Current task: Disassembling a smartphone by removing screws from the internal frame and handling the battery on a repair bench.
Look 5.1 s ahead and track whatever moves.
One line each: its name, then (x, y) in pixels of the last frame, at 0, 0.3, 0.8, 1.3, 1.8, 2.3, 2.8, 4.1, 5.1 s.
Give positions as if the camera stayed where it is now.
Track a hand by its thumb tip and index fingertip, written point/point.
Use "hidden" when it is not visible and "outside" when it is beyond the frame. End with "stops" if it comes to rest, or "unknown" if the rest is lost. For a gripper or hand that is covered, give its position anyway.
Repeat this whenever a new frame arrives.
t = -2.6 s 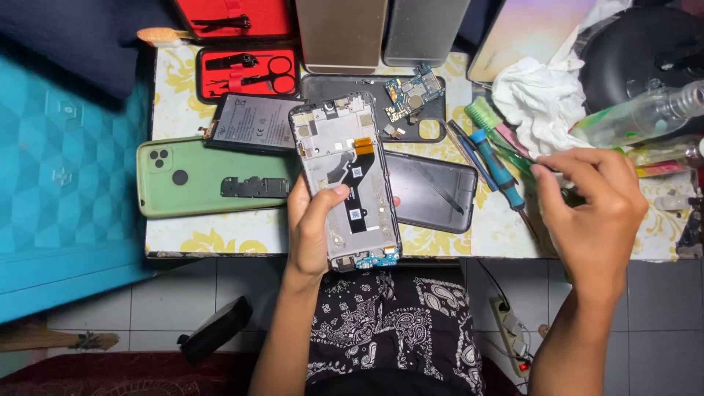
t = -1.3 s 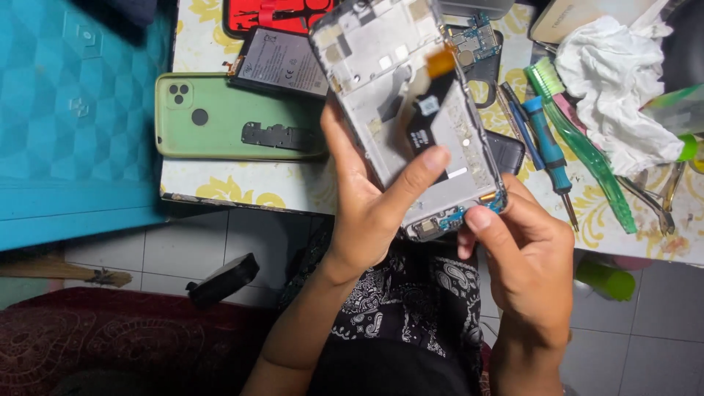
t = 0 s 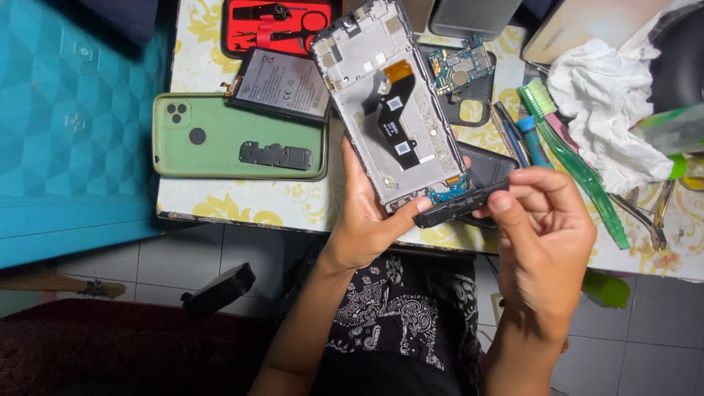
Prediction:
opened smartphone frame with flex cable: (389, 108) (388, 114) (395, 108) (389, 112) (393, 116) (391, 113) (389, 112) (393, 115) (413, 112)
black plastic speaker cover: (462, 205) (454, 208) (459, 205) (450, 206) (439, 208) (436, 195) (432, 195) (451, 201) (447, 205)
left hand: (425, 200)/(364, 119) (423, 206)/(360, 128) (430, 200)/(366, 120) (425, 205)/(358, 128) (428, 206)/(357, 132) (376, 172)/(377, 116) (391, 182)/(381, 124) (434, 211)/(433, 173) (433, 208)/(387, 123)
right hand: (495, 194)/(516, 179) (480, 197)/(498, 177) (488, 195)/(505, 173) (480, 197)/(495, 177) (467, 198)/(480, 174) (465, 187)/(480, 165) (460, 187)/(476, 164) (468, 203)/(486, 182) (476, 200)/(486, 198)

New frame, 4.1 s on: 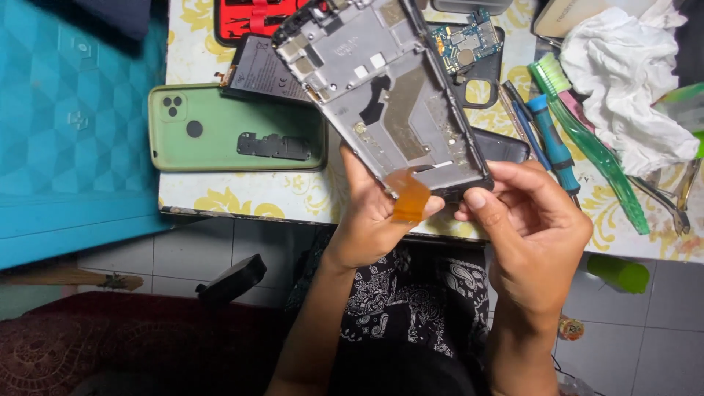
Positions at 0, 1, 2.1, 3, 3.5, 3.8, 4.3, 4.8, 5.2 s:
opened smartphone frame with flex cable: (391, 101) (411, 97) (427, 97) (432, 100) (429, 111) (430, 114) (416, 99) (424, 100) (423, 102)
black plastic speaker cover: (453, 190) (449, 194) (450, 189) (447, 191) (446, 187) (445, 188) (436, 196) (434, 203) (437, 202)
left hand: (436, 201)/(434, 161) (434, 199)/(385, 110) (434, 181)/(398, 100) (432, 176)/(404, 98) (419, 177)/(412, 108) (415, 179)/(412, 109) (411, 190)/(383, 104) (411, 197)/(387, 108) (412, 194)/(389, 105)
right hand: (472, 192)/(490, 169) (480, 188)/(490, 186) (488, 176)/(481, 189) (482, 179)/(494, 158) (491, 165)/(491, 154) (495, 164)/(488, 160) (472, 186)/(482, 146) (468, 188)/(468, 151) (473, 183)/(473, 149)

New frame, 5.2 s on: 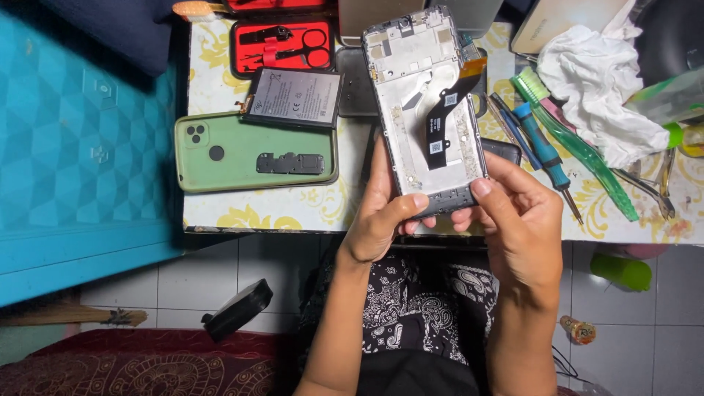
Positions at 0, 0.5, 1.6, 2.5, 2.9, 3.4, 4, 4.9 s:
opened smartphone frame with flex cable: (426, 114) (442, 140) (447, 122) (422, 103) (337, 104) (380, 98) (364, 102) (357, 103)
black plastic speaker cover: (445, 201) (444, 196) (460, 211) (437, 201) (398, 183) (436, 175) (426, 175) (421, 175)
teal-handled screwdriver: (542, 148) (542, 148) (542, 148) (542, 148) (542, 148) (542, 148) (542, 148) (650, 161)
left hand: (423, 194)/(395, 120) (422, 180)/(429, 129) (468, 228)/(409, 141) (443, 202)/(420, 152) (378, 182)/(353, 150) (416, 175)/(395, 147) (406, 177)/(375, 145) (401, 177)/(370, 145)
right hand: (476, 182)/(472, 153) (482, 184)/(481, 178) (493, 188)/(488, 141) (474, 187)/(487, 146) (559, 162)/(556, 155) (501, 145)/(503, 142) (510, 149)/(505, 142) (620, 158)/(651, 149)

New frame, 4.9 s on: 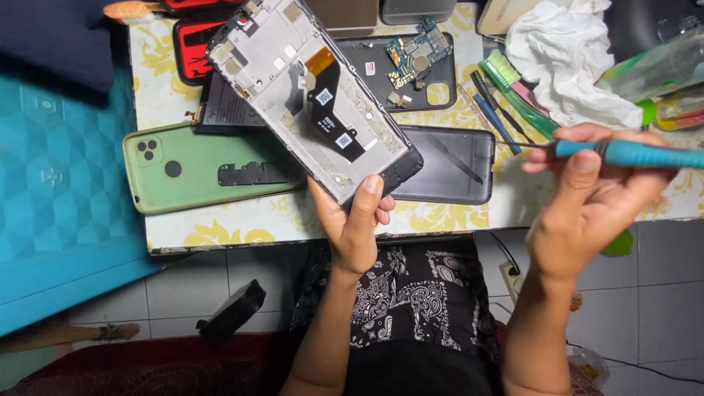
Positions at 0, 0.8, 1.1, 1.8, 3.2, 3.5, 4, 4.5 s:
opened smartphone frame with flex cable: (316, 105) (319, 111) (319, 113) (347, 109) (351, 115) (351, 118) (357, 116) (366, 112)
black plastic speaker cover: (392, 175) (395, 176) (395, 177) (407, 171) (408, 173) (408, 175) (415, 175) (423, 179)
teal-handled screwdriver: (621, 154) (570, 166) (575, 171) (545, 191) (507, 193) (502, 199) (515, 189) (526, 241)
left hand: (370, 180)/(336, 147) (375, 181)/(341, 145) (374, 179)/(341, 147) (388, 175)/(366, 146) (390, 178)/(371, 151) (390, 180)/(371, 151) (398, 181)/(377, 156) (407, 185)/(389, 162)
right hand: (593, 145)/(623, 134) (535, 149)/(562, 153) (541, 151)/(569, 155) (526, 181)/(556, 172) (501, 177)/(535, 169) (500, 179)/(533, 173) (500, 171)/(553, 129) (533, 203)/(661, 253)

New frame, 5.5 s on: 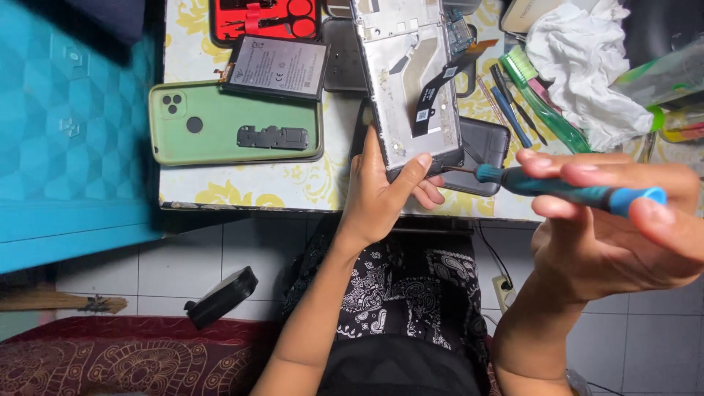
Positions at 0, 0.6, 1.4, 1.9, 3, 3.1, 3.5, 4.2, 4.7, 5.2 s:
teal-handled screwdriver: (556, 188) (565, 188) (567, 180) (576, 176) (596, 182) (594, 185) (585, 180) (555, 190) (570, 178) (578, 173)
left hand: (426, 156)/(411, 129) (427, 159)/(414, 117) (427, 158)/(412, 119) (424, 156)/(406, 113) (417, 156)/(403, 116) (422, 156)/(410, 121) (424, 159)/(407, 112) (417, 153)/(396, 106) (423, 156)/(405, 114) (427, 160)/(410, 119)
right hand: (558, 187)/(640, 207) (583, 205)/(654, 199) (562, 193)/(670, 192) (568, 173)/(665, 152) (622, 186)/(628, 180) (617, 191)/(626, 182) (595, 177)/(607, 179) (550, 178)/(645, 209) (500, 175)/(695, 192) (541, 177)/(691, 176)

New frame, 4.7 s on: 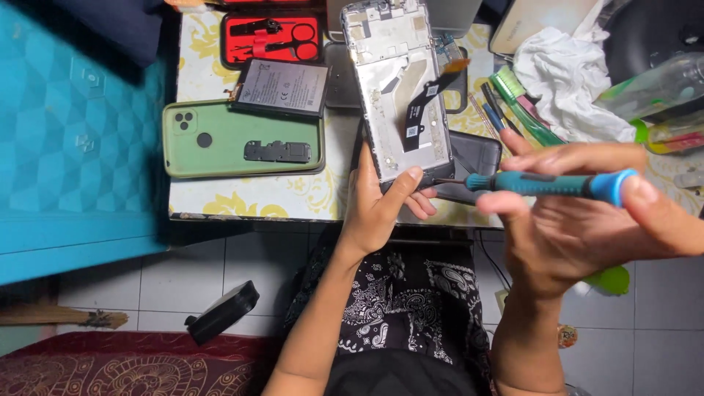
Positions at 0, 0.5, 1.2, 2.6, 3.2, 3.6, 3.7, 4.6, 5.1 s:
teal-handled screwdriver: (539, 185) (546, 180) (542, 180) (561, 194) (542, 193) (539, 207) (547, 200) (536, 197) (539, 198)
left hand: (416, 168)/(399, 130) (419, 172)/(404, 135) (417, 170)/(404, 137) (422, 173)/(401, 130) (420, 172)/(401, 135) (420, 173)/(402, 137) (421, 174)/(404, 139) (424, 177)/(409, 140) (421, 175)/(398, 130)
right hand: (481, 183)/(636, 193) (518, 186)/(630, 179) (493, 228)/(636, 179) (514, 170)/(656, 196) (529, 189)/(625, 212) (519, 200)/(620, 222) (500, 180)/(627, 195) (482, 184)/(605, 200) (498, 191)/(617, 203)

